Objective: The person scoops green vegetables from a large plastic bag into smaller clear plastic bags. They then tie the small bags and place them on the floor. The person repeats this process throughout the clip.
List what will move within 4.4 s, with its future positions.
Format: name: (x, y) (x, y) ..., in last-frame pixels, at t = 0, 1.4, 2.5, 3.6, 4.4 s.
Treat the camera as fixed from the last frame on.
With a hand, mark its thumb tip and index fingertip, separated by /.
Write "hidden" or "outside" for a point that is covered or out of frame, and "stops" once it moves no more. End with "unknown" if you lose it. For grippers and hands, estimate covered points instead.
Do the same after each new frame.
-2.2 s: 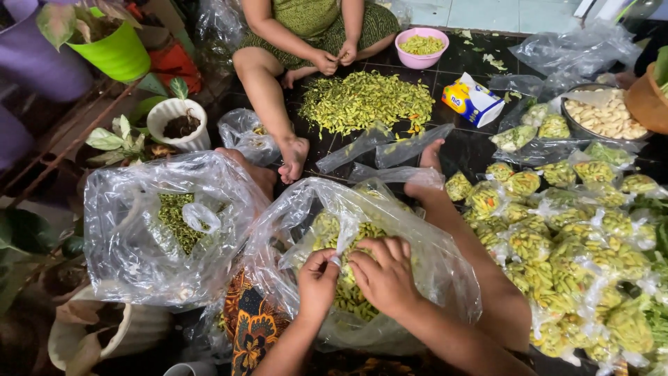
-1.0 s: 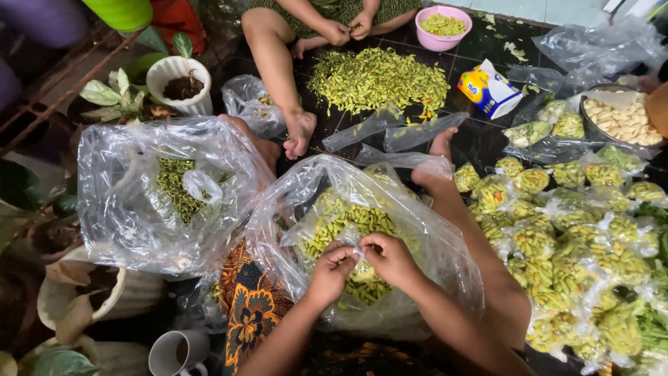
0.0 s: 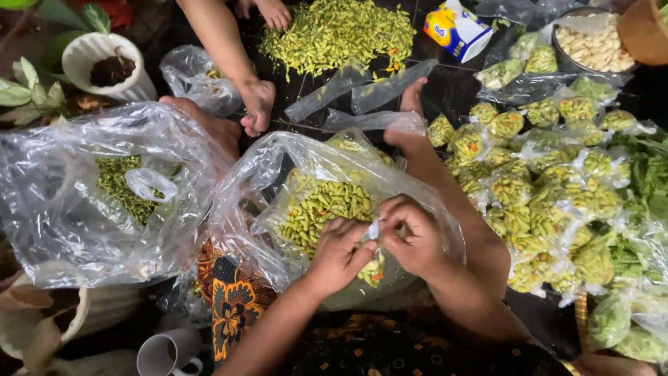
small clear plastic bag: hidden (321, 228) (331, 242) (334, 229) (334, 238)
left hand: (376, 246)/(377, 234) (317, 239)/(314, 235) (326, 247)/(329, 239) (326, 239)/(324, 234) (347, 265)/(321, 220)
right hand: (378, 221)/(385, 228) (329, 240)/(333, 226) (341, 228)/(332, 221) (344, 224)/(342, 229) (344, 245)/(343, 243)

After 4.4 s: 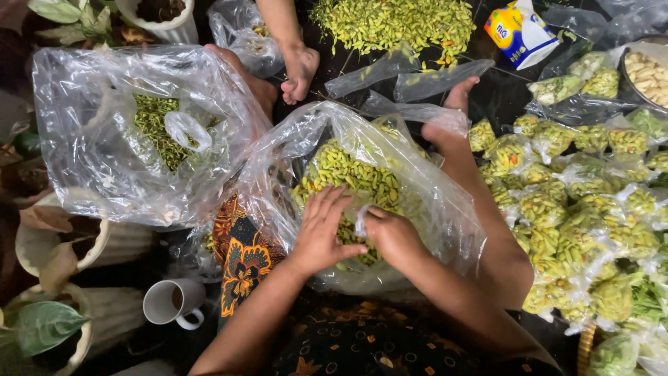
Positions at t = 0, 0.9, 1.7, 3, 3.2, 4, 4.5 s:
small clear plastic bag: (361, 219) (322, 222) (326, 207) (324, 211) (329, 212) (330, 213) (332, 207)
left hand: (371, 249)/(355, 198) (336, 228)/(321, 195) (335, 216)/(322, 180) (338, 224)/(319, 179) (341, 229)/(323, 181) (346, 227)/(322, 174) (343, 221)/(329, 174)
right hand: (367, 229)/(367, 227) (322, 173)/(338, 146) (341, 198)/(331, 176) (357, 249)/(347, 220) (368, 252)/(360, 235) (338, 191)/(330, 187) (357, 194)/(355, 189)

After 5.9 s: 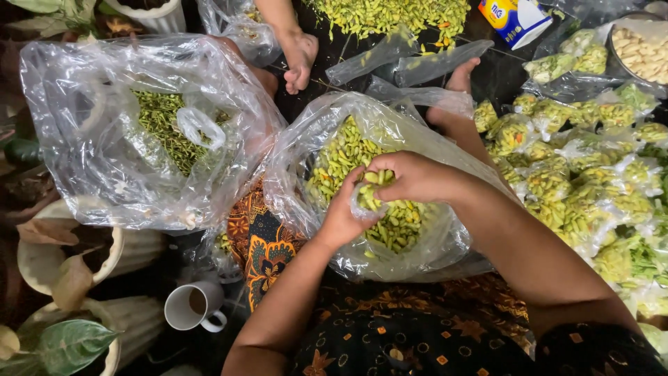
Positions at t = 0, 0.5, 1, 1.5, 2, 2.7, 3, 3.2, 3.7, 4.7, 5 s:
small clear plastic bag: (367, 201) (366, 203) (381, 190) (410, 199) (388, 218) (392, 209) (375, 188) (424, 196) (401, 219) (380, 189) (373, 204)
left hand: (382, 218)/(364, 165) (382, 217)/(356, 161) (395, 207)/(369, 155) (391, 194)/(392, 193) (401, 217)/(400, 219) (377, 208)/(375, 201) (354, 156)/(364, 150) (393, 187)/(396, 186) (389, 202)/(391, 196) (372, 201)/(378, 190) (369, 202)/(373, 197)
right hand: (373, 199)/(365, 184) (387, 178)/(378, 172) (398, 185)/(384, 169) (405, 213)/(401, 168) (398, 219)/(390, 207) (415, 204)/(414, 203) (397, 211)/(394, 227) (397, 204)/(395, 189) (406, 195)/(399, 197) (378, 209)/(380, 202) (377, 206)/(382, 202)

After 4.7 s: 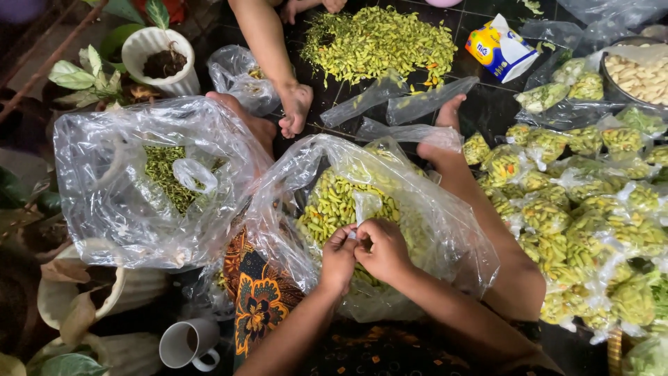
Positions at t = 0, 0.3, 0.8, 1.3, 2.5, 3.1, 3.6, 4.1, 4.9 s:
small clear plastic bag: (362, 225) (357, 239) (358, 250) (344, 243) hidden hidden hidden hidden hidden
small clear plastic bag: hidden hidden hidden hidden hidden hidden hidden (486, 121) (334, 208)
left hand: (356, 237)/(361, 225) (353, 237)/(357, 232) (354, 240)/(361, 238) (348, 242)/(341, 232) (283, 141)/(292, 143) (257, 109)/(255, 101) (285, 103)/(299, 92) (247, 127)/(249, 158) (301, 243)/(295, 246)
right hand: (361, 244)/(361, 237) (361, 241)/(365, 237) (363, 230)/(360, 226) (354, 249)/(351, 243) (537, 180)/(548, 171) (601, 228)/(634, 207) outside (490, 159)/(466, 160) (343, 239)/(346, 224)

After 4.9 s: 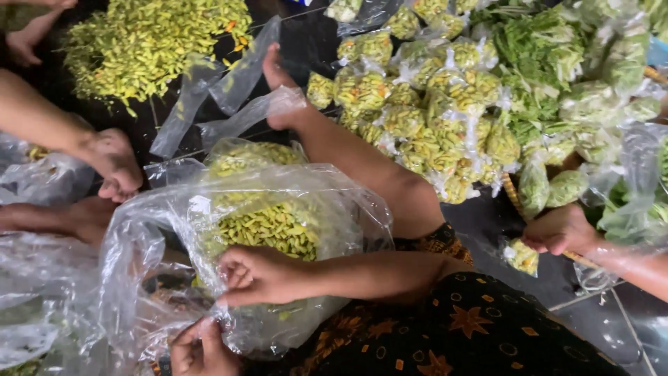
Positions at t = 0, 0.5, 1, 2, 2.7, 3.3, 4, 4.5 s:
small clear plastic bag: (209, 266) (188, 255) (178, 267) (233, 303) (239, 288) (246, 279) (226, 287) (222, 288)
left hand: (205, 318)/(201, 326) (220, 319)/(210, 317) (228, 321)/(225, 319) (219, 311)/(232, 309) (244, 300)/(237, 301) (258, 293)/(239, 286) (239, 282)/(199, 271) (236, 286)/(191, 273)
right hand: (226, 306)/(225, 281) (238, 284)/(236, 253) (240, 290)/(248, 289) (247, 308)/(250, 304) (252, 270)/(258, 276) (267, 276)/(259, 272) (249, 255)/(242, 224) (251, 278)/(241, 242)

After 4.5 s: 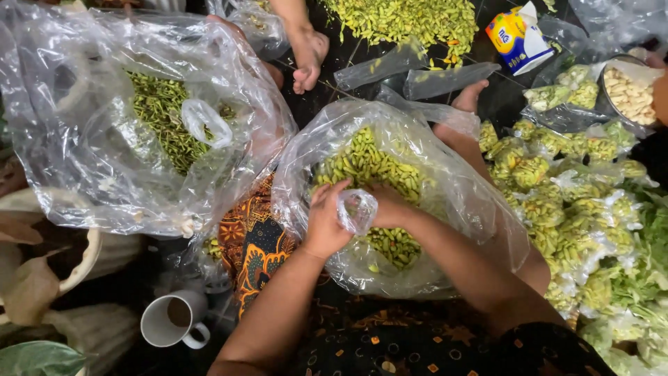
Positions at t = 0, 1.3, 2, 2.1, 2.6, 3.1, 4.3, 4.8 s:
small clear plastic bag: (356, 211) (377, 212) (374, 214) (375, 217) (376, 218) (373, 214) (371, 207) (360, 197)
handful of green chilies: hidden hidden (398, 235) (412, 219) (389, 213) hidden hidden hidden
left hand: (361, 218)/(350, 181) (389, 230)/(377, 183) (387, 231)/(375, 187) (385, 234)/(377, 188) (387, 234)/(379, 190) (386, 232)/(374, 185) (384, 227)/(372, 180) (376, 213)/(362, 175)
right hand: (354, 222)/(358, 190) (410, 205)/(404, 193) (401, 249)/(392, 236) (408, 232)/(404, 218) (394, 212)/(385, 199) (390, 258)/(382, 241) (342, 292)/(339, 286) (343, 272)/(342, 269)

